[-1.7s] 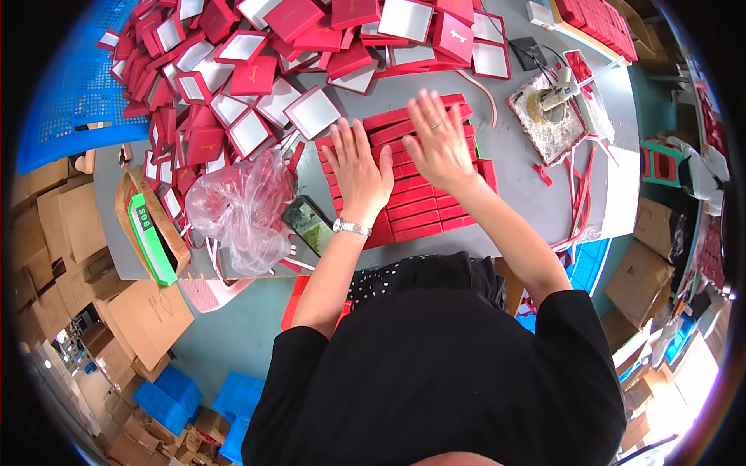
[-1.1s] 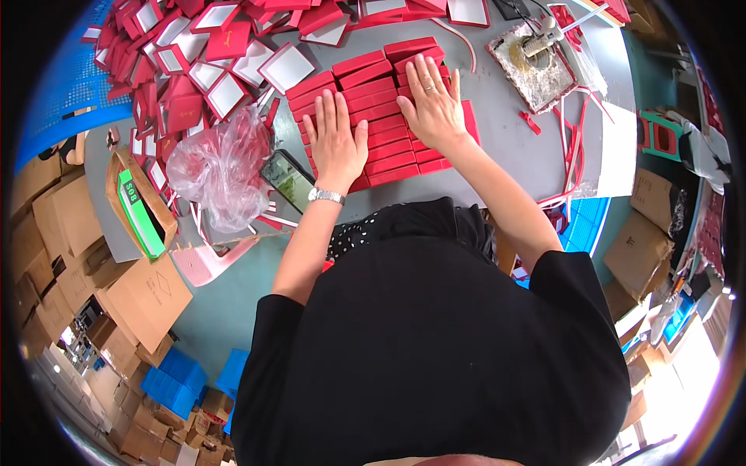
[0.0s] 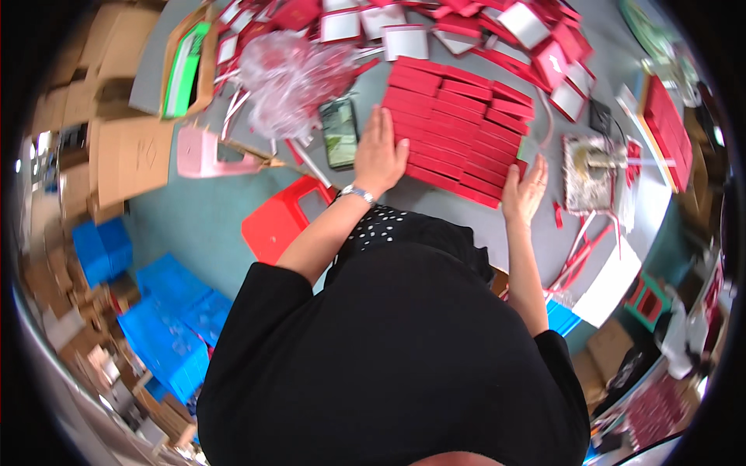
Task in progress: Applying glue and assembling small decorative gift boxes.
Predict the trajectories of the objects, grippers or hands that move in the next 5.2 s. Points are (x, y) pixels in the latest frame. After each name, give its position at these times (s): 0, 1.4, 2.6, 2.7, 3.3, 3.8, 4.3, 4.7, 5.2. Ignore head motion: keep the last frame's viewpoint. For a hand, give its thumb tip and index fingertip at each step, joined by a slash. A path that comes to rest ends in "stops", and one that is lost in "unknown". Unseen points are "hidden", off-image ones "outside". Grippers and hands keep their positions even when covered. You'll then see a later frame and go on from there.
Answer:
white hot glue gun: (608, 158) (608, 158) (608, 158) (603, 156) (616, 161) (661, 153) (617, 137) (615, 128) (596, 123)
left hand: (406, 141)/(383, 110) (415, 133)/(400, 98) (400, 140)/(394, 106) (414, 153)/(414, 118) (427, 156)/(424, 124) (552, 189)/(553, 140) (579, 190)/(571, 154) (589, 180)/(584, 158) (583, 180)/(578, 159)
right hand: (516, 166)/(541, 154) (562, 167)/(581, 160) (600, 184)/(610, 179) (616, 163)/(622, 141) (638, 175)/(643, 160) (654, 179)/(657, 174) (619, 173)/(625, 164) (621, 161)/(628, 151) (604, 185)/(619, 186)

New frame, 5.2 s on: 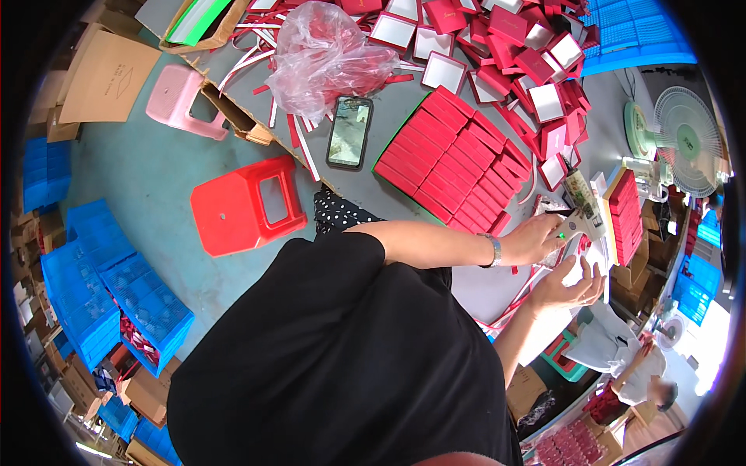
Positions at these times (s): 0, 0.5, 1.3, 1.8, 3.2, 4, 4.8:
white hot glue gun: (583, 206) (569, 212) (540, 197) (542, 204) (543, 211) stops
left hand: (561, 246)/(560, 229) (529, 248)/(533, 235) (317, 117)/(311, 106) unknown
right hand: (579, 255)/(589, 258) (545, 226)/(544, 214) (516, 202)/(517, 197) (518, 204)/(518, 200) (526, 206)/(535, 215) stops

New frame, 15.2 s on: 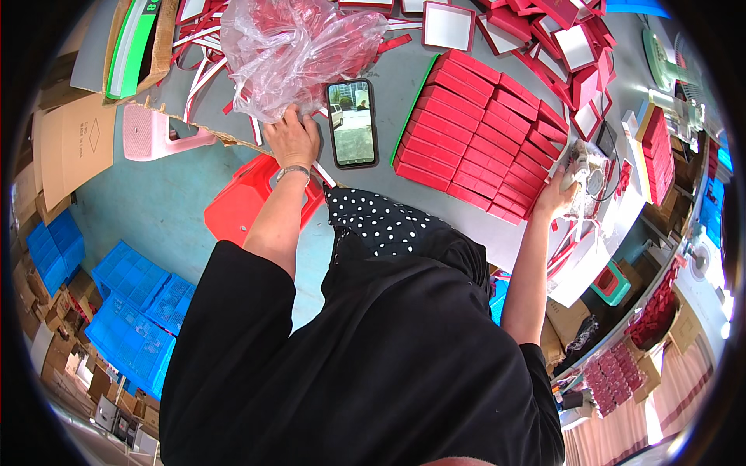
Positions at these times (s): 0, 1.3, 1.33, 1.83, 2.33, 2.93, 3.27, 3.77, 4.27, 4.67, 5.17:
left hand: (306, 116)/(295, 106) (306, 117)/(295, 107) (306, 117)/(295, 107) (305, 116)/(293, 107) (309, 119)/(296, 108) (311, 114)/(299, 107) (307, 106)/(296, 102) (273, 95)/(281, 100) (268, 79)/(276, 85) (290, 91)/(280, 95) (293, 100)/(282, 104)

